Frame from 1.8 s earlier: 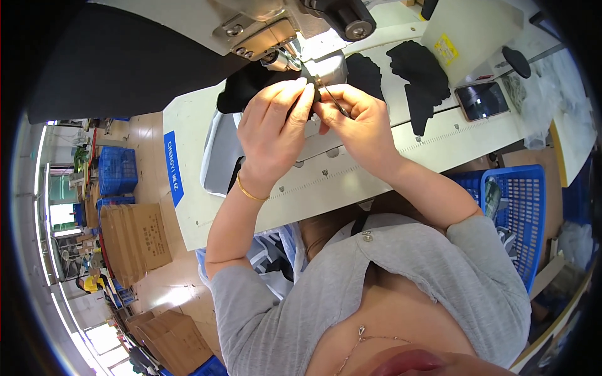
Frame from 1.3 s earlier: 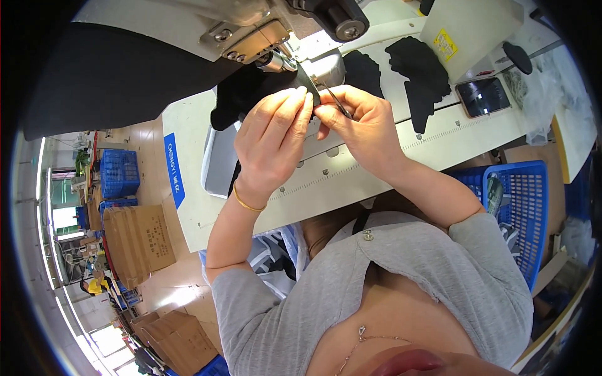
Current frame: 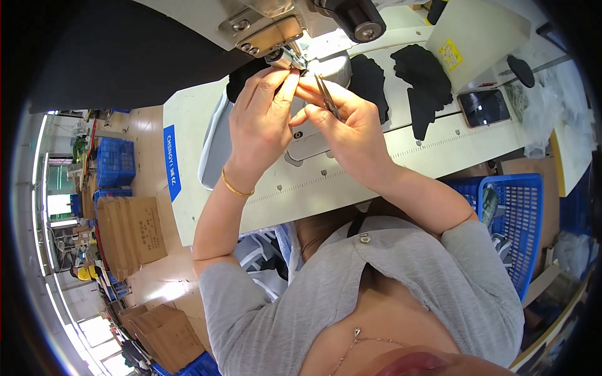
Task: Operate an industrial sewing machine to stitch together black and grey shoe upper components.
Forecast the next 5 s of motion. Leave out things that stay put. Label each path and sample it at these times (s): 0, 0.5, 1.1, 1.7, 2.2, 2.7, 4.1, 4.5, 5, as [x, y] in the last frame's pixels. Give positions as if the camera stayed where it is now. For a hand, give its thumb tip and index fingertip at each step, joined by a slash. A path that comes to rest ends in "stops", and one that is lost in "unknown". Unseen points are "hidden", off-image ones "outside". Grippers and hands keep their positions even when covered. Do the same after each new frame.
black and grey shoe upper: [245, 77] [274, 90] [276, 138] [334, 174] [328, 184] [336, 177] [333, 183] [319, 177] [301, 142]
metal thread snips: [326, 97] [347, 112] [342, 115] [341, 127] [367, 146] [363, 167] [363, 158] [365, 143] [361, 77]
left hand: [286, 104]/[295, 74] [236, 51]/[236, 44] [264, 122]/[253, 119] [317, 161]/[319, 147] [306, 161]/[312, 152] [297, 148]/[312, 140] [311, 159]/[305, 155] [302, 134]/[302, 128] [297, 62]/[287, 60]
right hand: [311, 107]/[298, 82] [328, 114]/[313, 97] [325, 118]/[319, 98] [338, 144]/[338, 131] [343, 176]/[326, 152] [347, 165]/[328, 163] [341, 168]/[345, 158] [338, 162]/[343, 158] [327, 95]/[331, 102]

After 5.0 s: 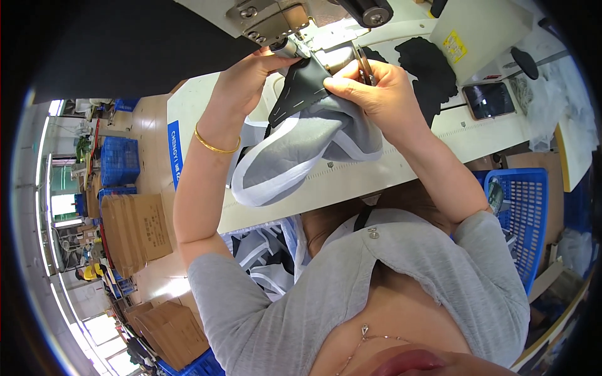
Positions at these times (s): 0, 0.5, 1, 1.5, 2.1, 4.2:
black and grey shoe upper: [306, 132] [298, 126] [295, 128] [293, 118] [309, 108] [290, 99]
metal thread snips: [364, 67] [355, 75] [361, 76] [356, 63] [376, 81] [365, 86]
left hand: [300, 53]/[290, 52] [283, 59]/[272, 60] [288, 75]/[287, 86] [283, 60]/[282, 69] [241, 137]/[240, 120] [302, 134]/[285, 111]
right hand: [331, 85]/[335, 91] [322, 88]/[331, 96] [326, 88]/[329, 96] [322, 77]/[327, 84] [345, 89]/[345, 93] [339, 95]/[343, 96]

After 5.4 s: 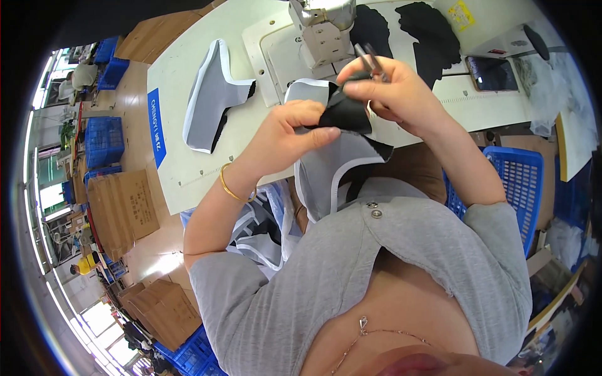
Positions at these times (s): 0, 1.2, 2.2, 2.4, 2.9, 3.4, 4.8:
black and grey shoe upper: [337, 141] [331, 155] [301, 137] [245, 89] [246, 44] [225, 47] [231, 17]
metal thread snips: [372, 64] [364, 115] [370, 104] [348, 62] [361, 20] [331, 31] [339, 30]
left hand: [337, 139]/[329, 138] [336, 133]/[331, 126] [304, 98]/[301, 91] [278, 47]/[279, 42] [254, 15]/[271, 4] [181, 4]/outside [299, 42]/[295, 23]
right hand: [349, 92]/[342, 89] [354, 123]/[358, 114] [352, 109]/[352, 100] [316, 72]/[315, 78] [330, 24]/[322, 34] [302, 35]/[300, 48] [316, 34]/[318, 48]

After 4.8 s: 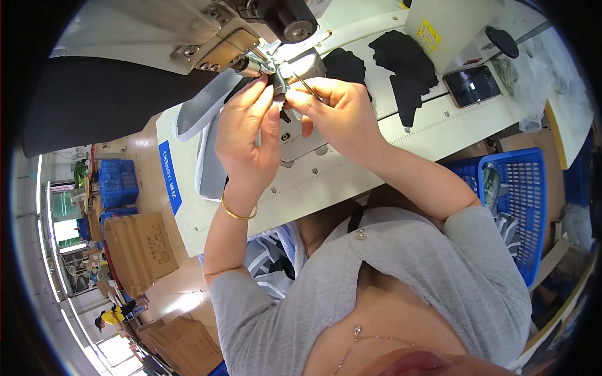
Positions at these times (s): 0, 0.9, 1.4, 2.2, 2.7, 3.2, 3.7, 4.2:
black and grey shoe upper: [218, 94] [211, 92] [233, 80] [232, 78] [262, 79] [253, 196] [305, 209] [310, 207]
metal thread snips: [310, 90] [310, 91] [303, 96] [298, 95] [345, 108] [286, 179] [320, 157] [313, 164]
left hand: [278, 108]/[272, 91] [283, 90]/[282, 84] [272, 107]/[273, 85] [264, 102]/[272, 82] [261, 79]/[257, 74] [227, 160]/[234, 153] [283, 158]/[296, 168] [298, 158]/[308, 171]
right hand: [291, 99]/[296, 110] [290, 98]/[280, 103] [288, 111]/[274, 105] [286, 112]/[268, 104] [329, 115]/[308, 107] [277, 199]/[267, 167] [314, 170]/[314, 150] [322, 174]/[321, 156]

